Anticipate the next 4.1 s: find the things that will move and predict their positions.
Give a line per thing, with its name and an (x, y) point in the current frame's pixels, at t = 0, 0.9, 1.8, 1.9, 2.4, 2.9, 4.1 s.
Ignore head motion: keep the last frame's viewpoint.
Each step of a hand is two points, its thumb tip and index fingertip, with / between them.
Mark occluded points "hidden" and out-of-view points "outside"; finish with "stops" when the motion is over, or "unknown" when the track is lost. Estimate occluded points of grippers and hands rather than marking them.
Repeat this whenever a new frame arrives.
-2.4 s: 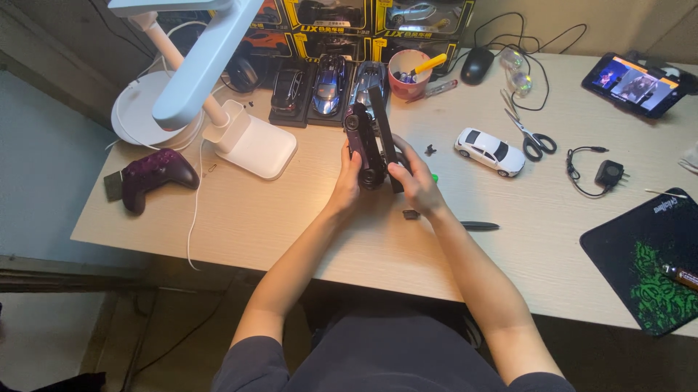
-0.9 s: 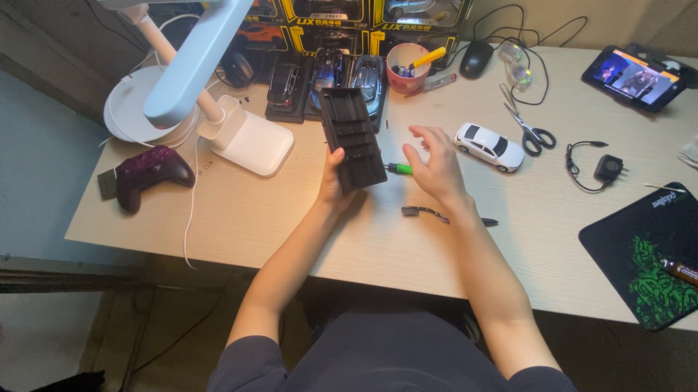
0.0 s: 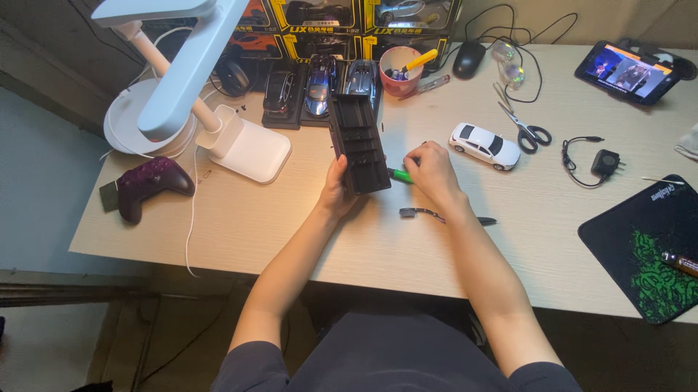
small screw with black clip: hidden (395, 149) (370, 164) stops
left hand: (348, 151)/(361, 140) (338, 148)/(364, 140) (359, 160)/(366, 144) (357, 160)/(364, 145) (360, 163)/(366, 146) stops
right hand: (406, 159)/(406, 159) (401, 146)/(397, 140) (375, 163)/(372, 162) (373, 166)/(371, 164) (379, 163)/(375, 159) (380, 159)/(377, 157) (374, 165)/(374, 164)

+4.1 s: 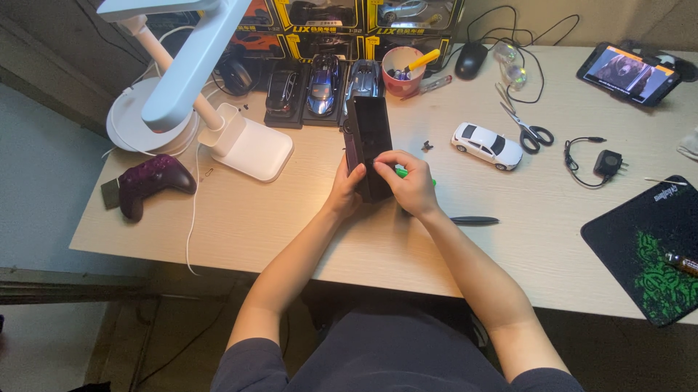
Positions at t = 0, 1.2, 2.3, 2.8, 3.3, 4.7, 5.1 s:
black plastic display base: (372, 147) (373, 147) (378, 151) (363, 145) (356, 141) (388, 159) (390, 162)
small screw with black clip: (372, 161) (369, 163) (374, 163) (357, 157) (351, 153) (382, 173) (385, 177)
small screw with black clip: (426, 146) (426, 146) (426, 146) (428, 145) (429, 145) (397, 151) (395, 151)
left hand: (365, 164)/(364, 144) (358, 158)/(369, 147) (359, 161)/(377, 153) (338, 148)/(368, 141) (330, 145)/(362, 137) (369, 165)/(387, 151) (372, 171)/(388, 153)
right hand: (376, 164)/(376, 163) (374, 168)/(371, 165) (375, 167)/(375, 161) (399, 149)/(401, 142) (427, 149)/(430, 138) (400, 153)/(396, 152) (399, 148)/(401, 151)

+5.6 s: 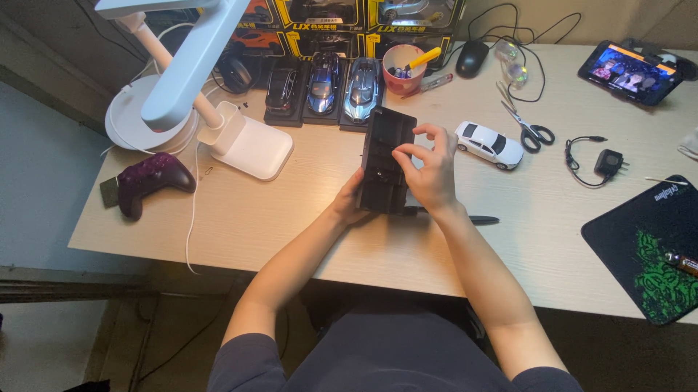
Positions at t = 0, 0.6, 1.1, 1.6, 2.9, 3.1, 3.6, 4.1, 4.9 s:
black plastic display base: (386, 160) (380, 156) (353, 141) (371, 150) (372, 152) stops
green screwdriver: hidden hidden (406, 173) (437, 128) (387, 132) (389, 130) (391, 147) (398, 145) (399, 142)
small screw with black clip: (380, 173) (369, 170) (347, 153) (366, 161) (363, 162) (364, 161) (365, 161) stops
small screw with black clip: (393, 150) (388, 145) (358, 130) (376, 141) hidden hidden hidden (382, 143) (383, 142)
left hand: (362, 164)/(392, 157) (350, 157)/(388, 156) (323, 145)/(364, 136) (347, 151)/(377, 150) (346, 151)/(380, 149) (346, 152)/(381, 150) (349, 152)/(381, 150) (352, 152)/(385, 151) (356, 152)/(385, 150)
right hand: (396, 147)/(399, 151) (400, 148)/(393, 142) (424, 186)/(429, 175) (449, 121)/(454, 104) (392, 121)/(398, 107) (394, 120)/(399, 106) (391, 126)/(416, 137) (398, 120)/(430, 130) (410, 128)/(422, 124)

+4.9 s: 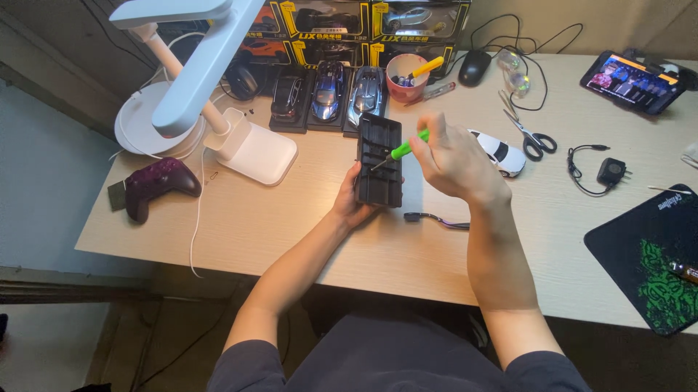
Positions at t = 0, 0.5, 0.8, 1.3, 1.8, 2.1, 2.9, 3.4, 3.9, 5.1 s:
right hand: (412, 136)/(424, 132) (404, 133)/(436, 142) (403, 134)/(439, 141) (413, 129)/(428, 133) (406, 137)/(439, 144) (405, 134)/(432, 148) (411, 136)/(424, 134) (404, 141)/(436, 146) (411, 138)/(424, 135) (416, 142)/(430, 142)

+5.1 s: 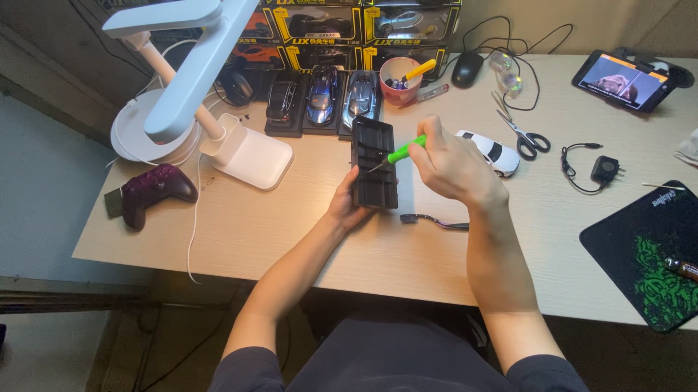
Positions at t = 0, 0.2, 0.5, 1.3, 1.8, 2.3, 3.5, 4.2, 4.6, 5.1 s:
green screwdriver: (398, 155) (399, 160) (398, 158) (398, 157) (394, 159) (396, 157) (408, 139) (406, 140) (412, 142) (415, 145)
right hand: (410, 143)/(424, 143) (404, 142)/(433, 150) (411, 150)/(422, 145) (402, 152)/(422, 138) (402, 160)/(410, 142) (404, 150)/(419, 141) (416, 129)/(422, 127) (412, 131)/(423, 130) (427, 132)/(439, 131) (417, 126)/(449, 134)

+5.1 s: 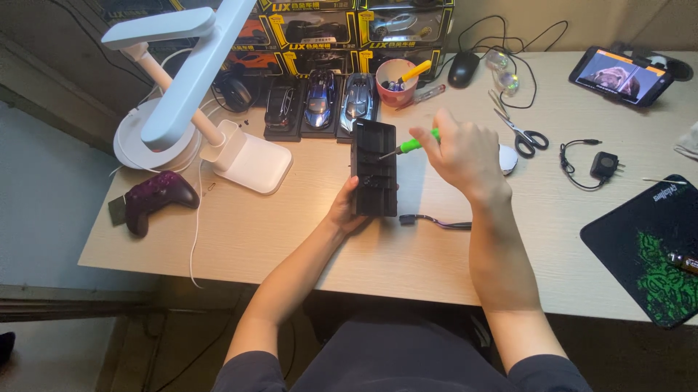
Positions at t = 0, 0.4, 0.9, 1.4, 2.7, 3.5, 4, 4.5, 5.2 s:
right hand: (412, 127)/(443, 134) (417, 130)/(435, 121) (421, 134)/(442, 130) (409, 133)/(440, 129) (404, 133)/(423, 133) (418, 145)/(428, 135) (416, 130)/(427, 124) (416, 144)/(432, 132) (424, 149)/(437, 137)

